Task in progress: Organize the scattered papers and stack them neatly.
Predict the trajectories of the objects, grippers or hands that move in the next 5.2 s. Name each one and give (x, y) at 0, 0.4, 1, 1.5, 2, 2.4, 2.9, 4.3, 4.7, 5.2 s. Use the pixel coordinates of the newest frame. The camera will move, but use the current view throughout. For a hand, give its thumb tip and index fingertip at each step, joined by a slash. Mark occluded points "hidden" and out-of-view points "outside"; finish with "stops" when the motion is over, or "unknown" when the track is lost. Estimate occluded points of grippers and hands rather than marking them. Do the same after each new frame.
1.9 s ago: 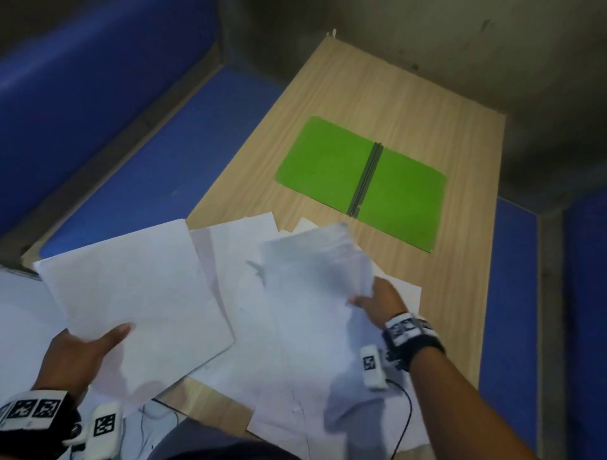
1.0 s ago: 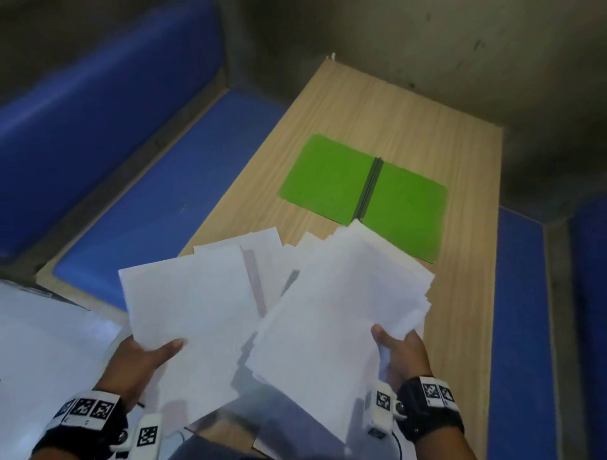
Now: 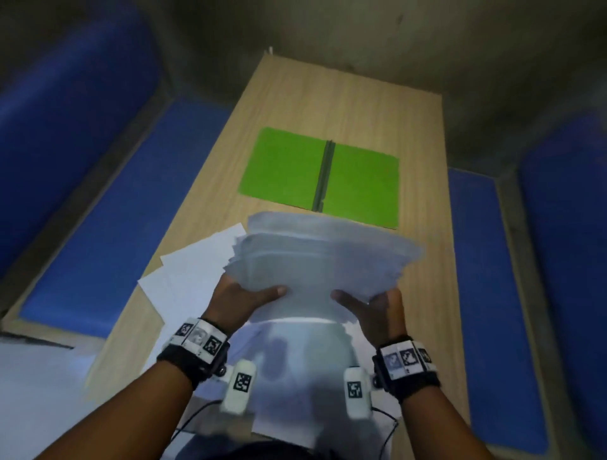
stack of white papers: (318, 270) (331, 279) (333, 312) (329, 317) (325, 307) (325, 309) (226, 300) (172, 330) (176, 327) (183, 328)
bunch of loose white sheets: hidden hidden hidden hidden hidden hidden (369, 375) (316, 303) (347, 307) (383, 289)
left hand: (287, 289)/(276, 267) (298, 296)/(288, 273) (300, 308)/(282, 275) (286, 256)/(277, 263) (303, 310)/(291, 293) (307, 320)/(297, 298) (215, 308)/(202, 300) (164, 338)/(147, 336) (167, 334)/(150, 332) (172, 334)/(155, 332)
right hand: (336, 292)/(350, 270) (350, 295)/(369, 278) (359, 317)/(380, 298) (385, 287)/(379, 297) (345, 317)/(358, 300) (352, 310)/(363, 296) (364, 391)/(428, 392) (323, 318)/(353, 308) (367, 313)/(390, 313) unknown

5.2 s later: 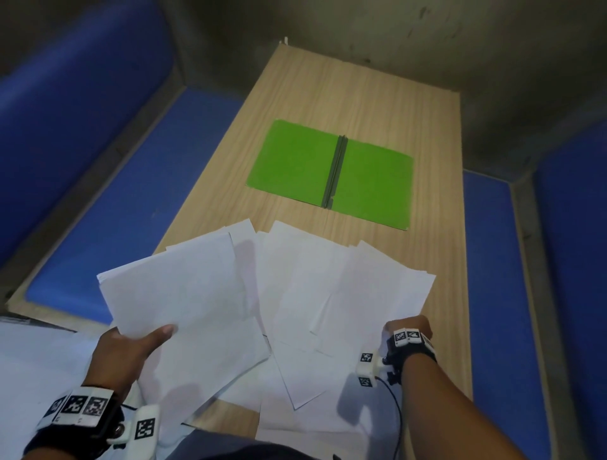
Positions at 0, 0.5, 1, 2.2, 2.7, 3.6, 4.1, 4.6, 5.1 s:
stack of white papers: (185, 321) (189, 320) (187, 323) (165, 322) (159, 327) (108, 335) (103, 330) (102, 338) (112, 344)
bunch of loose white sheets: (392, 291) (439, 272) (300, 294) (317, 322) (315, 326) (229, 296) (256, 264) (314, 358) (306, 391)
left hand: (174, 326)/(157, 322) (178, 329)/(161, 325) (179, 328)/(163, 322) (158, 328)/(140, 328) (145, 333)/(129, 329) (104, 342)/(86, 343) (91, 341)/(75, 335) (92, 348)/(75, 346) (97, 353)/(81, 351)

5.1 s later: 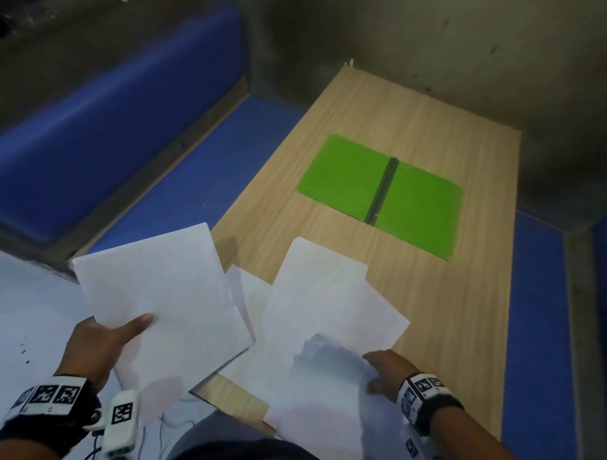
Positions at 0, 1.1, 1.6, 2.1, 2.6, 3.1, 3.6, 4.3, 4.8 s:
stack of white papers: (166, 311) (183, 315) (186, 315) (184, 315) (180, 316) (151, 312) (88, 322) (189, 271) (370, 370)
bunch of loose white sheets: (327, 398) (337, 330) (314, 307) (308, 306) (306, 306) (331, 284) (248, 356) (346, 331) hidden
left hand: (154, 316)/(140, 312) (171, 318)/(157, 314) (174, 318)/(160, 318) (172, 318)/(160, 317) (167, 317)/(155, 316) (137, 320)/(124, 318) (75, 330)/(45, 360) (181, 277)/(171, 278) (346, 309)/(352, 322)
right hand: (366, 384)/(363, 360) (363, 332)/(371, 331) (334, 304)/(357, 302) (334, 299)/(344, 298) (335, 297)/(341, 295) (358, 275)/(360, 268) (277, 325)/(281, 301) (390, 318)/(387, 301) (392, 380)/(430, 362)

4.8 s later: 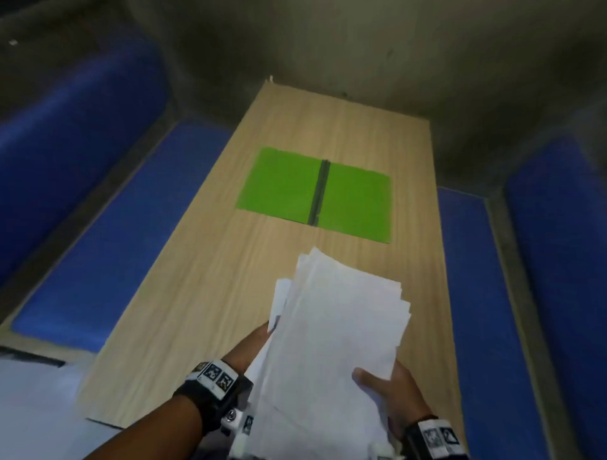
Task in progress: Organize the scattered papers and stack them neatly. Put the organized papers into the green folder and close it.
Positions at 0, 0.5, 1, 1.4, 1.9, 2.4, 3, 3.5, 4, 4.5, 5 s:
green folder: (318, 193) (318, 193) (318, 193) (318, 193) (318, 193) (318, 193) (318, 193) (318, 193) (318, 193) (318, 193) (308, 219)
stack of white papers: (327, 360) (349, 292) (340, 305) (346, 306) (341, 308) (339, 305) (340, 306) (337, 307) (335, 296) (352, 265) (375, 283)
left hand: (291, 308)/(303, 320) (308, 298)/(296, 274) (317, 303)/(302, 281) (305, 247)/(295, 266) (297, 256)/(293, 259) (320, 305)/(305, 284) (308, 260)/(300, 268) (321, 316)/(307, 291) (317, 282)/(307, 275) (315, 212)/(313, 226) (294, 270)/(292, 259)
right hand: (348, 364)/(384, 338) (362, 317)/(376, 299) (356, 318)/(373, 300) (413, 291)/(393, 305) (400, 297)/(399, 296) (370, 306)/(378, 298) (391, 289)/(391, 294) (356, 315)/(360, 307) (362, 293)/(368, 289) (384, 293)/(386, 286) (404, 311)/(410, 304)

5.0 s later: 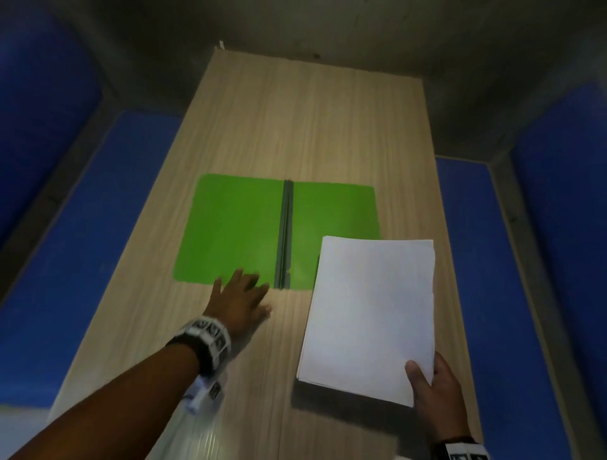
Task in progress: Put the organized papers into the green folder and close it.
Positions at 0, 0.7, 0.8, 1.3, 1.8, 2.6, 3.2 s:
green folder: (284, 234) (255, 371) (255, 371) (255, 366) (245, 396) (337, 391) (393, 441)
stack of white papers: (372, 318) (314, 382) (313, 382) (309, 376) (309, 377) hidden hidden
left hand: (270, 309)/(268, 289) (181, 428)/(148, 397) (176, 422)/(124, 398) (164, 423)/(105, 403) (152, 434)/(162, 407) (280, 426)/(280, 397) outside/(339, 440)
right hand: (410, 360)/(417, 344) (355, 425)/(367, 404) (356, 424)/(366, 404) (353, 412)/(366, 396) (352, 409)/(367, 391) (404, 454)/(401, 411) outside

